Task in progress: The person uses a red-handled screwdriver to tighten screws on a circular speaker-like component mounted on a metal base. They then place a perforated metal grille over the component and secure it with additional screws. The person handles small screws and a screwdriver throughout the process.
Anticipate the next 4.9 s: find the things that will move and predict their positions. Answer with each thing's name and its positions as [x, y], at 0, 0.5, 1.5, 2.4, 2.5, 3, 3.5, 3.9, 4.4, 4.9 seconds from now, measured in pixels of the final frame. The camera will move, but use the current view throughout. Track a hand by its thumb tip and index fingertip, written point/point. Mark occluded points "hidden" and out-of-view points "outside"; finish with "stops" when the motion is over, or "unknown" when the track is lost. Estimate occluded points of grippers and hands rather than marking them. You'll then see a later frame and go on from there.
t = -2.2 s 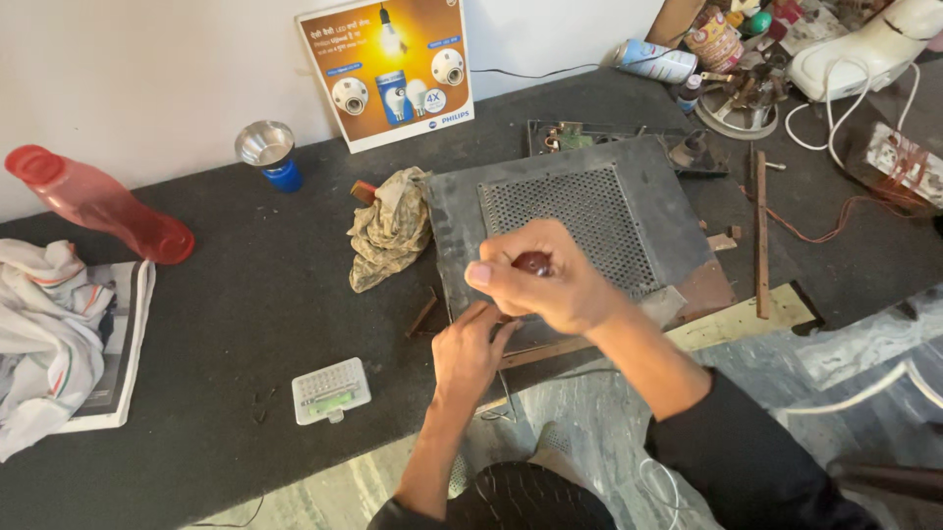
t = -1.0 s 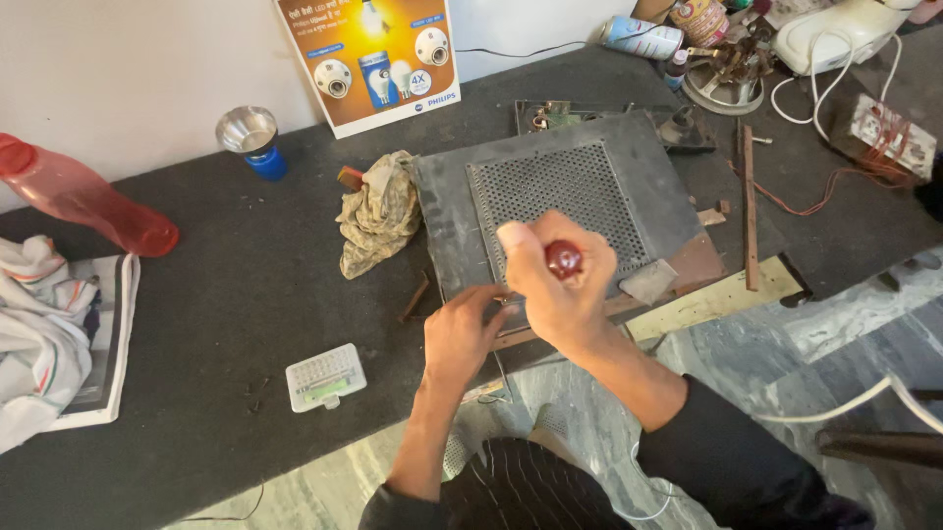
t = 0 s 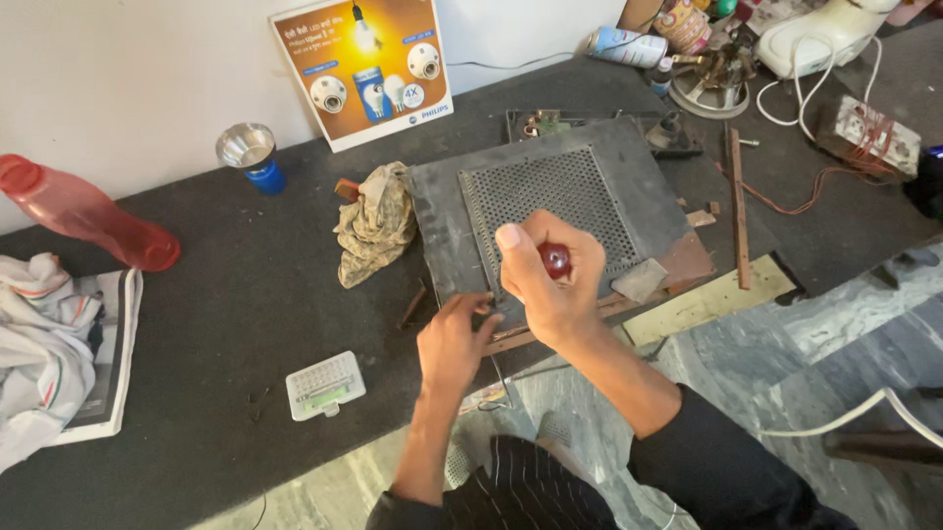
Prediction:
red-handled screwdriver: [553, 261] [489, 266] [532, 227] [523, 242] [523, 251] [531, 244] [527, 241] [525, 230] stops
left hand: [496, 318]/[485, 298] [491, 312]/[484, 300] [494, 312]/[491, 301] [491, 294]/[482, 297] stops
right hand: [507, 234]/[522, 270] [494, 288]/[461, 272] [520, 255]/[528, 217] [527, 268]/[500, 225] [520, 280]/[510, 241] [531, 274]/[512, 236] [532, 268]/[507, 225] [513, 266]/[512, 216] [500, 260]/[514, 213] [521, 258]/[502, 219]

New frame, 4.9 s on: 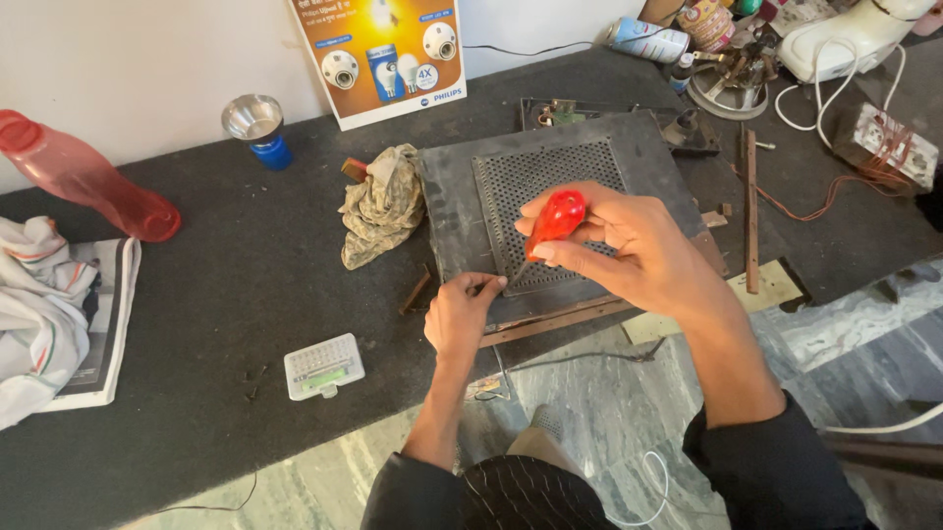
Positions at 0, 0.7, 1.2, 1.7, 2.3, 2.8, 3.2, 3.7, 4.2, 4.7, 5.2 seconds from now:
red-handled screwdriver: [556, 221] [548, 226] [558, 213] [549, 226] [562, 214] [539, 228] [530, 264] hidden hidden hidden [518, 262]
left hand: [502, 282]/[490, 284] [502, 284]/[492, 285] [503, 284]/[493, 285] [501, 283]/[492, 284] [502, 282]/[492, 282] [502, 283]/[491, 283] [502, 283]/[491, 286] [504, 285]/[493, 286] [502, 283]/[491, 286] [500, 282]/[491, 286] [514, 297]/[487, 268]
right hand: [550, 249]/[532, 207] [535, 259]/[534, 211] [533, 248]/[532, 166] [532, 244]/[569, 206] [557, 234]/[601, 197] [532, 245]/[584, 210] [550, 263]/[599, 248] [578, 245]/[546, 225] [553, 270]/[581, 245] [567, 247]/[556, 238] [547, 248]/[554, 226]

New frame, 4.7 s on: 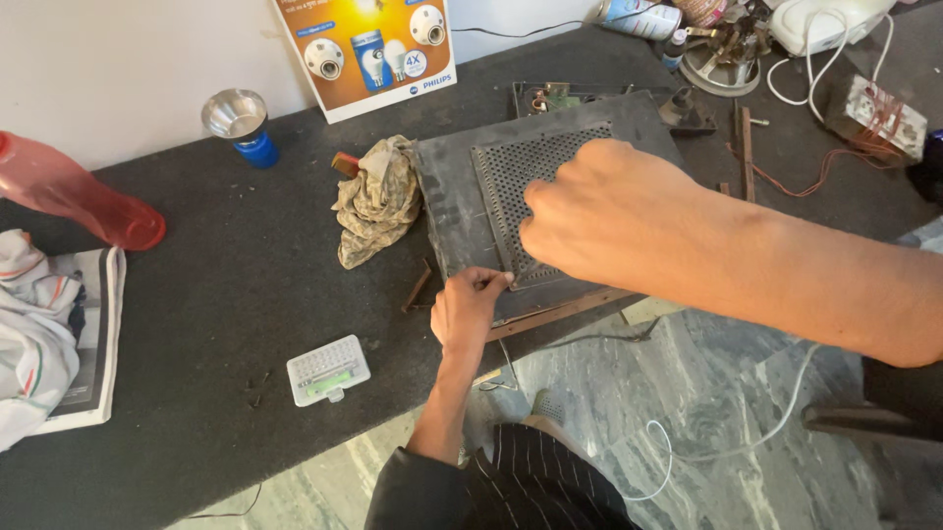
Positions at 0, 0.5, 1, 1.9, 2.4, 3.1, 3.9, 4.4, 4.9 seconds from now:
left hand: [508, 277]/[497, 281] [523, 292]/[494, 263] [527, 296]/[499, 269] [536, 294]/[499, 269] stops
right hand: [589, 244]/[578, 235] [567, 245]/[574, 222] [591, 245]/[602, 238] [616, 266]/[623, 259] [598, 245]/[607, 238] [594, 235]/[592, 222] [608, 243]/[616, 234] [591, 260]/[576, 212] [580, 235]/[566, 211]

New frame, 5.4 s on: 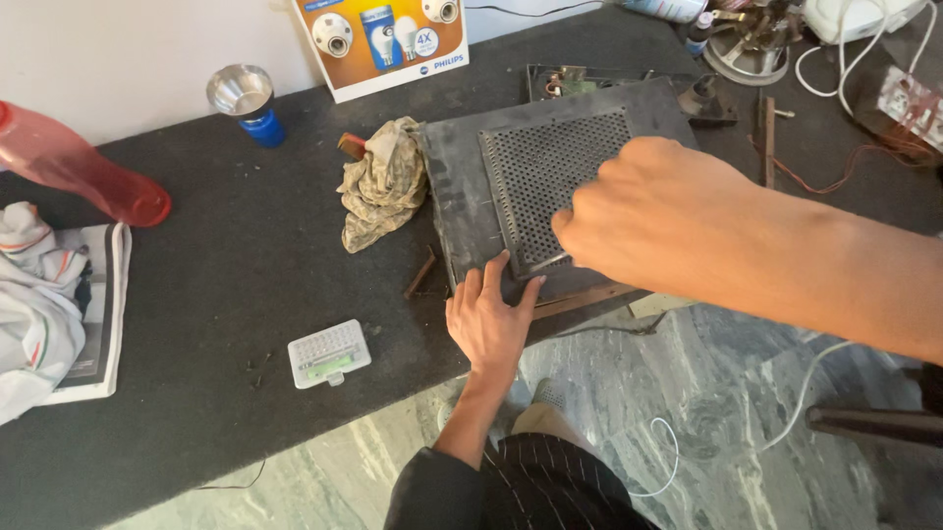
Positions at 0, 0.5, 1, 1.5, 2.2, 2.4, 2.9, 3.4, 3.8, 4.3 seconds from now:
red-handled screwdriver: [553, 259] [539, 263] [547, 257] [556, 242] [549, 168] [597, 165] [717, 163] [737, 182] [766, 218] [698, 224]
left hand: [537, 281]/[502, 256] [537, 281]/[501, 254] [534, 281]/[498, 255] [533, 280]/[497, 256] [523, 270]/[510, 262] [490, 251]/[492, 245] [494, 252]/[501, 249] [542, 238]/[540, 241] [586, 261]/[576, 255] [504, 226]/[497, 224]
right hand: [601, 249]/[607, 222] [596, 242]/[580, 227] [612, 238]/[607, 220] [615, 209]/[608, 196] [522, 181]/[540, 151] [583, 120]/[575, 106] [818, 73]/[765, 79] [846, 105]/[798, 114] [808, 116]/[789, 140] [663, 195]/[664, 196]

